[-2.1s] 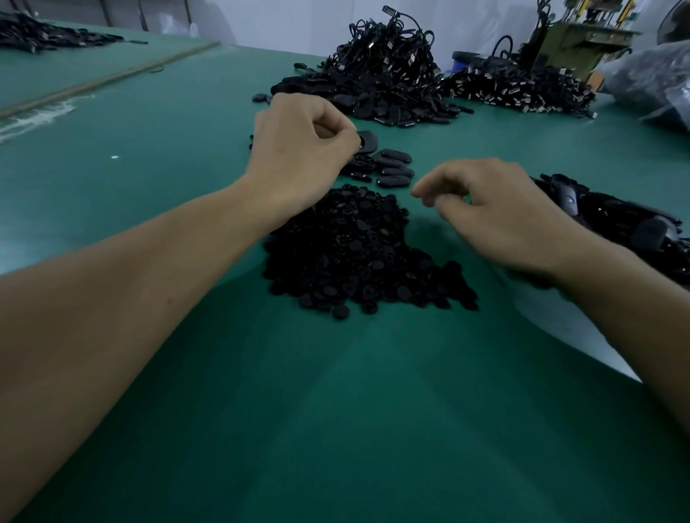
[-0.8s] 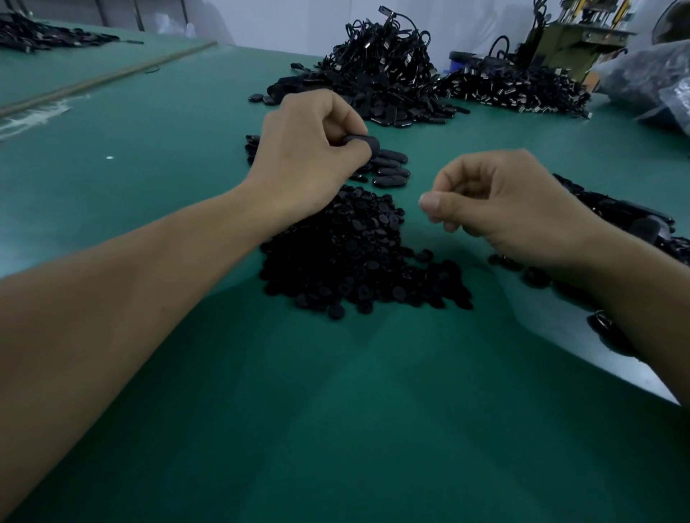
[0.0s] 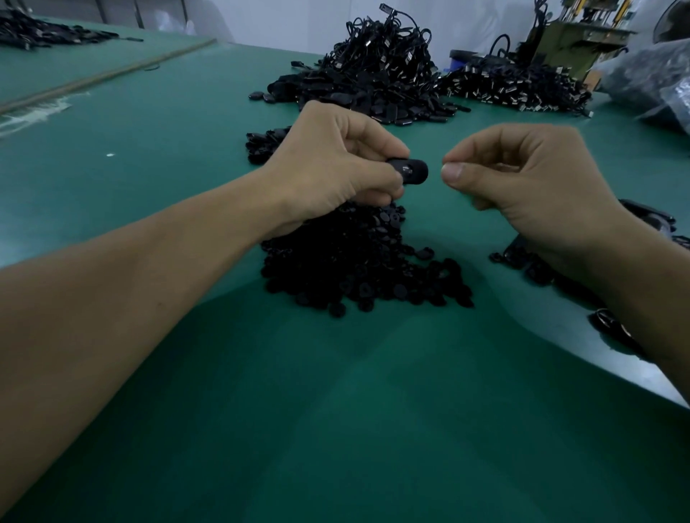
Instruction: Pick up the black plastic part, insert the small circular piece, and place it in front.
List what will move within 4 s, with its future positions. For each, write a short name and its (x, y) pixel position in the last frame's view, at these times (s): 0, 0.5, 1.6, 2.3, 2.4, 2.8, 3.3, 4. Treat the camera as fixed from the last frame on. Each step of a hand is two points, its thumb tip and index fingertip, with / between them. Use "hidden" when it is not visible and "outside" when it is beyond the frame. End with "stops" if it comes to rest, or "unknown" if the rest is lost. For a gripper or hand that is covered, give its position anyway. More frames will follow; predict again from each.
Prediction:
black oval plastic part: (409, 170) (418, 169) (427, 164) (416, 169) (414, 168) (416, 173) (419, 171) (479, 184)
left hand: (395, 191)/(400, 166) (408, 196)/(408, 170) (417, 183)/(423, 163) (413, 183)/(410, 161) (415, 183)/(409, 162) (413, 190)/(414, 170) (412, 182)/(409, 169) (291, 159)/(288, 139)
right hand: (438, 170)/(446, 166) (432, 175)/(440, 168) (427, 172)/(449, 160) (427, 174)/(426, 169) (427, 173)/(428, 168) (425, 179)/(434, 179) (431, 175)/(435, 174) (488, 193)/(478, 188)

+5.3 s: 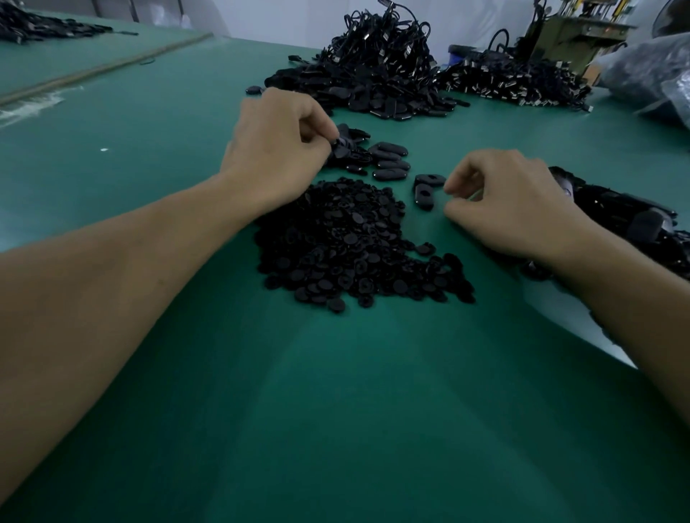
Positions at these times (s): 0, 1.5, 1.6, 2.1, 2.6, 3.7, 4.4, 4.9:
black oval plastic part: hidden (450, 189) (436, 161) (392, 152) (402, 159) (421, 159) (429, 157) (403, 121)
small black round piece: hidden hidden hidden hidden hidden (435, 158) (454, 125) (445, 135)
left hand: (316, 138)/(342, 139) (455, 180)/(446, 135) (441, 186)/(435, 152) (388, 146)/(380, 136) (389, 162)/(388, 148) (407, 173)/(406, 155) (415, 186)/(429, 155) (400, 115)/(383, 106)
right hand: (445, 197)/(441, 189) (446, 145)/(493, 128) (446, 142)/(478, 138) (408, 248)/(418, 248) (426, 193)/(426, 189) (433, 165)/(436, 158) (452, 129)/(458, 117) (445, 142)/(448, 129)

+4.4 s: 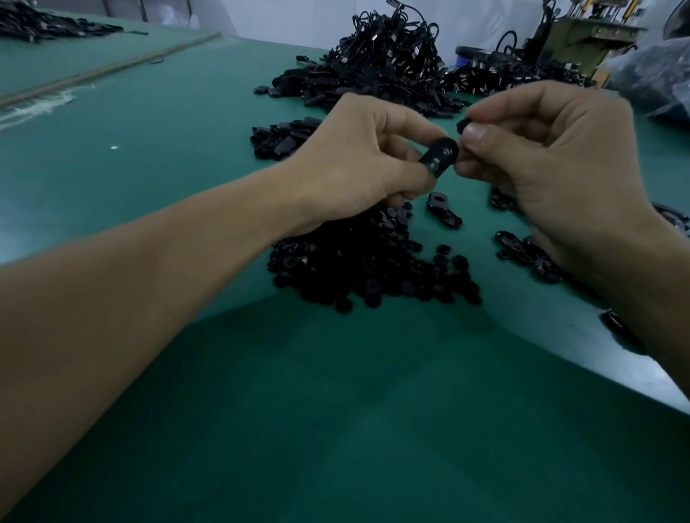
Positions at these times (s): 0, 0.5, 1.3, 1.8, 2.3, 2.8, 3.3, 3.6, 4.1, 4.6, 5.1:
black oval plastic part: (438, 157) (413, 121) (438, 142) (436, 148) (419, 159) (428, 170) (429, 168) (425, 182) (420, 174) (417, 177) (407, 134)
small black round piece: (464, 126) (455, 136) (450, 138) hidden hidden hidden hidden hidden hidden hidden hidden
left hand: (423, 187)/(438, 156) (410, 115)/(393, 106) (429, 164)/(430, 139) (433, 166)/(437, 145) (419, 164)/(421, 153) (428, 183)/(431, 134) (427, 187)/(422, 153) (425, 196)/(427, 166) (418, 188)/(417, 159) (417, 188)/(412, 164) (400, 149)/(387, 127)
right hand: (462, 130)/(469, 118) (454, 143)/(458, 130) (449, 146)/(451, 136) (444, 159)/(490, 146) (447, 170)/(457, 161) (437, 169)/(437, 164) (434, 181)/(443, 175) (425, 193)/(437, 191) (435, 183)/(429, 166) (404, 201)/(416, 174) (401, 147)/(400, 127)

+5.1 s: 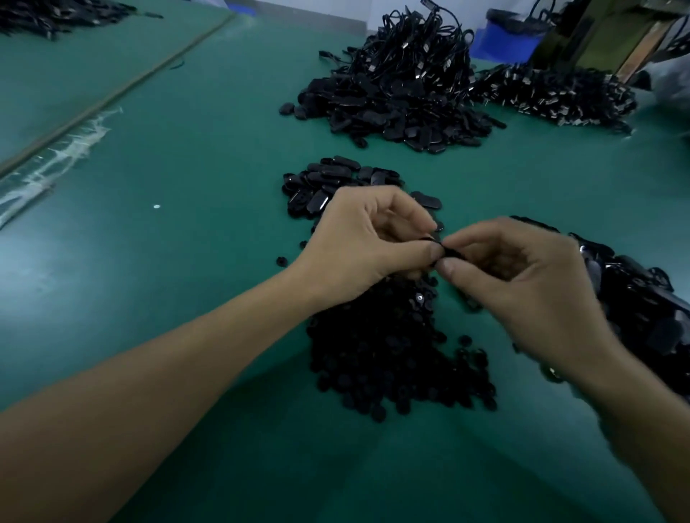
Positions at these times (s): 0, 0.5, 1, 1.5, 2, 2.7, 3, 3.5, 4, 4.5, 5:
black oval plastic part: (443, 250) (414, 267) (409, 265) (408, 268) (404, 269) (405, 266) (407, 266) (411, 269) (411, 271) stops
left hand: (434, 256)/(424, 236) (412, 277)/(412, 259) (405, 280)/(407, 264) (405, 283)/(410, 261) (401, 287)/(410, 264) (408, 286)/(409, 262) (406, 282)/(411, 261) (408, 289)/(416, 265) (409, 286)/(417, 267) (409, 277)/(415, 259) (406, 279)/(415, 261)
right hand: (437, 266)/(438, 246) (424, 274)/(427, 261) (415, 276)/(417, 270) (421, 276)/(416, 268) (425, 273)/(421, 263) (420, 272)/(419, 272) (432, 265)/(437, 265) (422, 271)/(450, 270) (417, 275)/(447, 275) (424, 280)/(425, 275) (420, 282)/(418, 262)

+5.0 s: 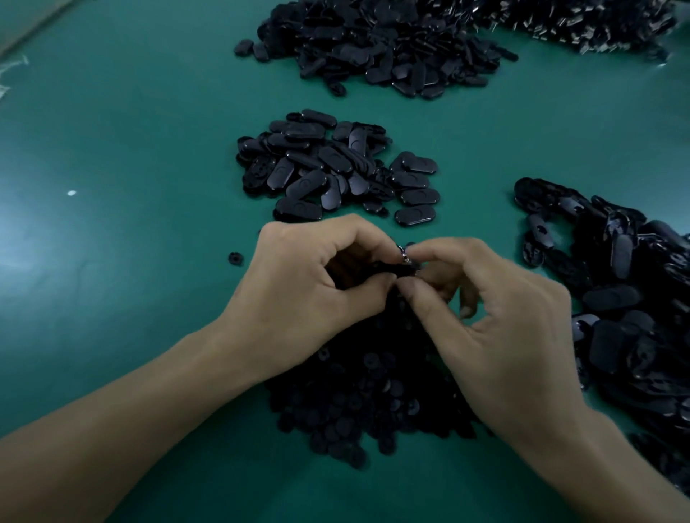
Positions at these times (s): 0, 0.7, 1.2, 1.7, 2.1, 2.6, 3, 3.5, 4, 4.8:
black oval plastic part: (390, 269) (395, 265) (386, 261) (389, 254) (389, 256) (393, 250) (392, 246) (395, 251) (395, 256) (371, 247)
left hand: (390, 277)/(401, 255) (398, 276)/(404, 251) (396, 270)/(399, 249) (388, 265)/(396, 237) (394, 276)/(394, 243) (392, 275)/(391, 241) (389, 271)/(389, 235) (392, 275)/(396, 243) (394, 275)/(404, 248) (372, 246)/(377, 230)
right hand: (408, 280)/(405, 255) (411, 278)/(407, 257) (400, 275)/(400, 266) (402, 271)/(402, 251) (403, 262)/(408, 258) (397, 261)/(402, 258) (407, 250)/(423, 251) (407, 255)/(439, 264) (404, 259)/(453, 279) (401, 267)/(404, 264)

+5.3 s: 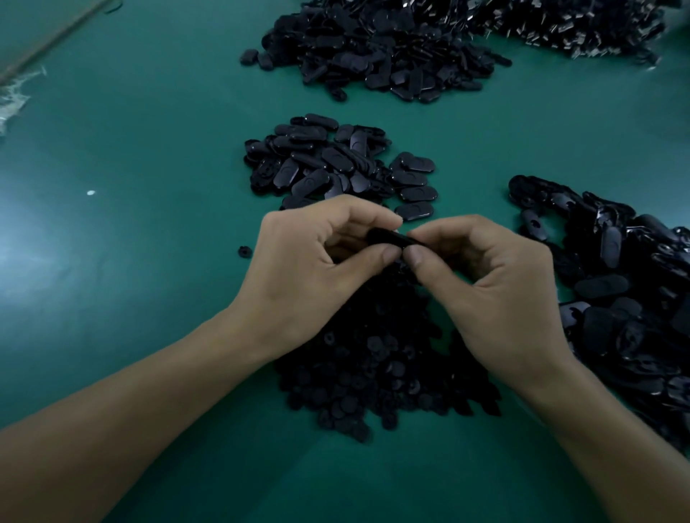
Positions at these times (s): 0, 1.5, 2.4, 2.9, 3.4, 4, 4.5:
left hand: (397, 250)/(402, 217) (378, 238)/(385, 218) (388, 250)/(392, 224) (396, 257)/(404, 227) (393, 247)/(400, 217) (388, 244)/(400, 215) (380, 246)/(397, 216)
right hand: (408, 248)/(409, 235) (420, 228)/(414, 208) (403, 238)/(409, 229) (409, 242)/(447, 248) (411, 240)/(450, 259) (407, 243)/(459, 269) (401, 247)/(445, 277)

